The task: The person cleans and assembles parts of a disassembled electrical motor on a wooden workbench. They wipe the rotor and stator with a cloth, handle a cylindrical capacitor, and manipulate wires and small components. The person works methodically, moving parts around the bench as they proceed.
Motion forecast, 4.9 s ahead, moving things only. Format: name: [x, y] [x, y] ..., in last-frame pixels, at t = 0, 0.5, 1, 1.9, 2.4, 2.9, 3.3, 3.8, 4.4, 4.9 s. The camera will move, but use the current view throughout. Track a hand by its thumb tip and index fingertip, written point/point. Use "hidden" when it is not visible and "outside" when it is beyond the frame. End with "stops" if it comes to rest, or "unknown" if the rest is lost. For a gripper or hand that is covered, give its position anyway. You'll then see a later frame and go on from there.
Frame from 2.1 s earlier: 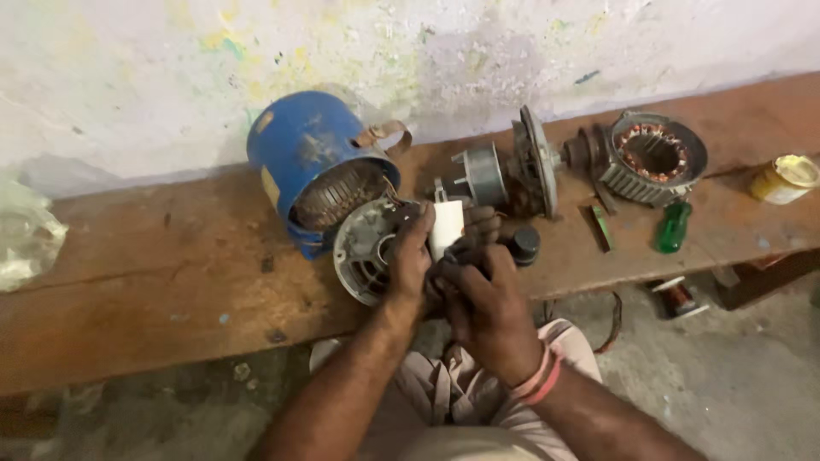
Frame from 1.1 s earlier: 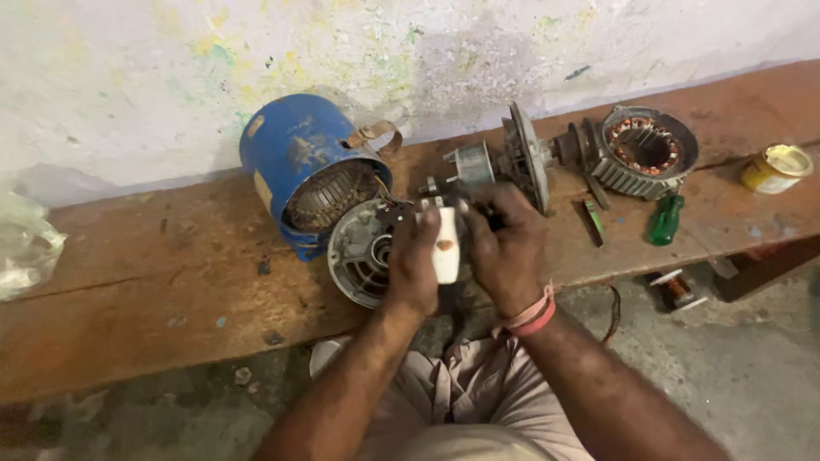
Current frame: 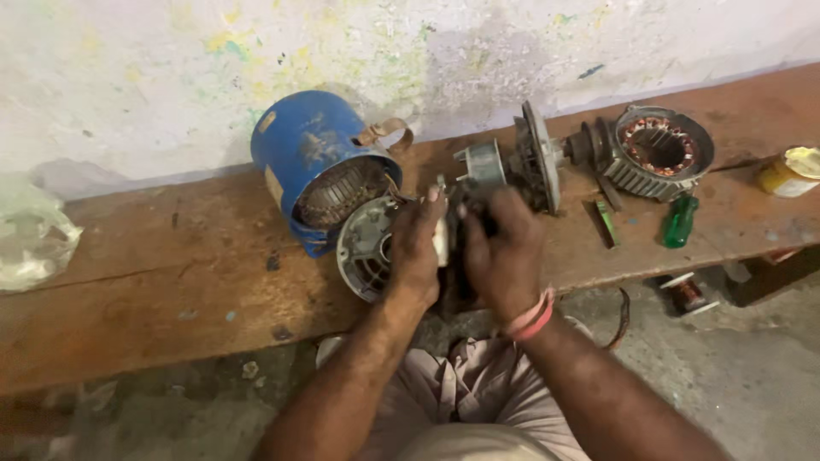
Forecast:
white cylindrical capacitor: [441, 236] [430, 233] [423, 229] [426, 223] [441, 238] [468, 251] [547, 263] [590, 221] stops
dark dirty cloth rag: [463, 237] [461, 239] [535, 238] [524, 269] [583, 195] stops
black round capacitor cap: [522, 245] [522, 245] [522, 245] [522, 245] [522, 245] [522, 245] [522, 245] [522, 245] [522, 245] [554, 257]
bundle of red, yellow and black motor wires: hidden hidden hidden [509, 229] [509, 229] [509, 229] [509, 229] [503, 231] [486, 239] [488, 237]
left hand: [427, 191]/[447, 202] [408, 192]/[442, 190] [393, 191]/[434, 187] [398, 186]/[433, 181] [412, 202]/[452, 195] [481, 232]/[475, 200] [527, 276]/[515, 216] [509, 250]/[501, 237] [471, 237]/[465, 227] [467, 221]/[475, 210]
right hand: [468, 218]/[468, 202] [465, 220]/[457, 199] [553, 211]/[555, 199] [552, 248]/[550, 238] [529, 249]/[533, 219] [505, 247]/[514, 225] [544, 270]/[555, 232] [564, 235]/[605, 210] [534, 260]/[572, 229] [539, 256]/[561, 229]

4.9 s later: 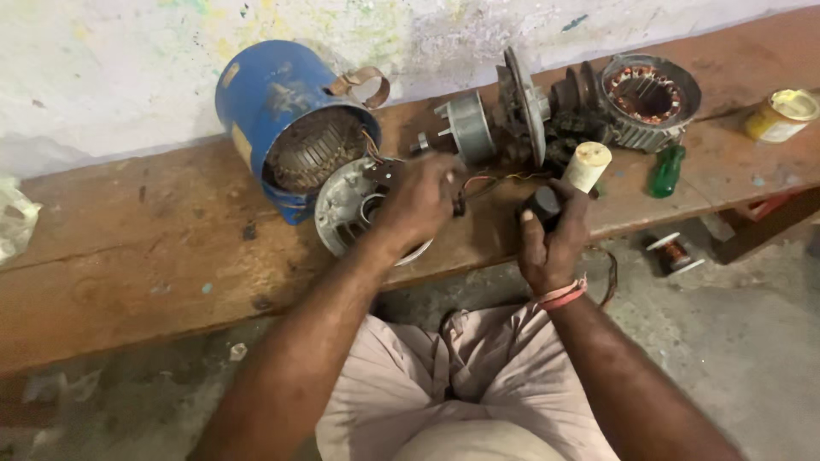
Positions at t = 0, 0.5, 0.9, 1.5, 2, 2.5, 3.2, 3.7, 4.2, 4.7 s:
dark dirty cloth rag: [570, 141] [570, 141] [570, 141] [570, 141] [570, 141] [570, 141] [581, 136] [578, 112] [450, 165] [454, 155]
black round capacitor cap: [543, 206] [534, 208] [532, 209] [534, 212] [521, 211] [505, 198] stops
bundle of red, yellow and black motor wires: [474, 184] [492, 195] [481, 173] [447, 188] [463, 201] [456, 188] [478, 172] [458, 186] hidden hidden
left hand: [452, 180]/[459, 168] [477, 191]/[481, 183] [461, 169]/[461, 151] [441, 134]/[445, 123] [457, 165]/[455, 172] [440, 159]/[453, 162] [469, 179]/[468, 178] [455, 172]/[459, 171] [444, 188]/[455, 168] [451, 187]/[461, 179]
right hand: [527, 212]/[549, 183] [519, 214]/[543, 186] [518, 214]/[541, 186] [522, 217]/[543, 188] [502, 217]/[529, 188] [528, 209]/[554, 179] [598, 148]/[592, 132] [631, 116]/[643, 91] [461, 132]/[465, 132] [484, 118]/[482, 104]

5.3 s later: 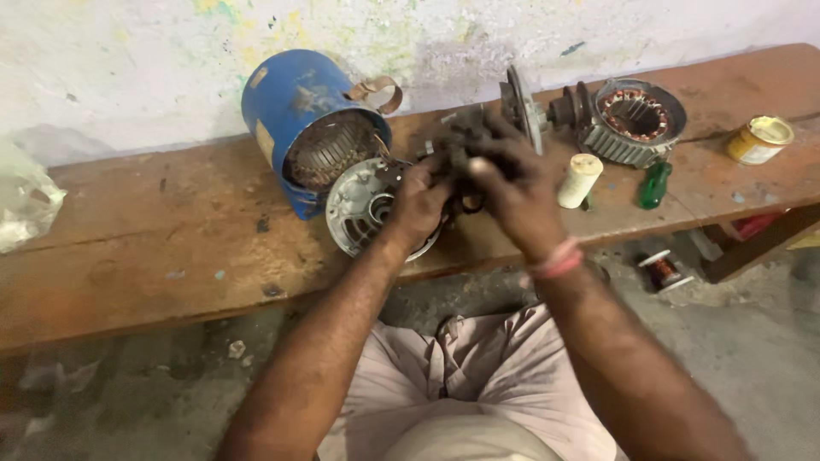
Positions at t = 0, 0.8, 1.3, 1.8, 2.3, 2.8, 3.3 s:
dark dirty cloth rag: [471, 151] [471, 160] [470, 166] [660, 48] [635, 118] stops
bundle of red, yellow and black motor wires: hidden [458, 192] [458, 195] [462, 182] [462, 185] [462, 193] [495, 201]
left hand: [458, 175]/[471, 164] [462, 189]/[475, 187] [465, 190]/[475, 196] [460, 175]/[469, 169] [467, 179]/[459, 151] [456, 176]/[461, 159] [489, 210]/[499, 192]
right hand: [477, 162]/[479, 146] [462, 163]/[464, 150] [466, 168]/[467, 157] [649, 47]/[656, 32] [502, 221]/[527, 189] [508, 226]/[512, 185] [520, 229]/[516, 185]

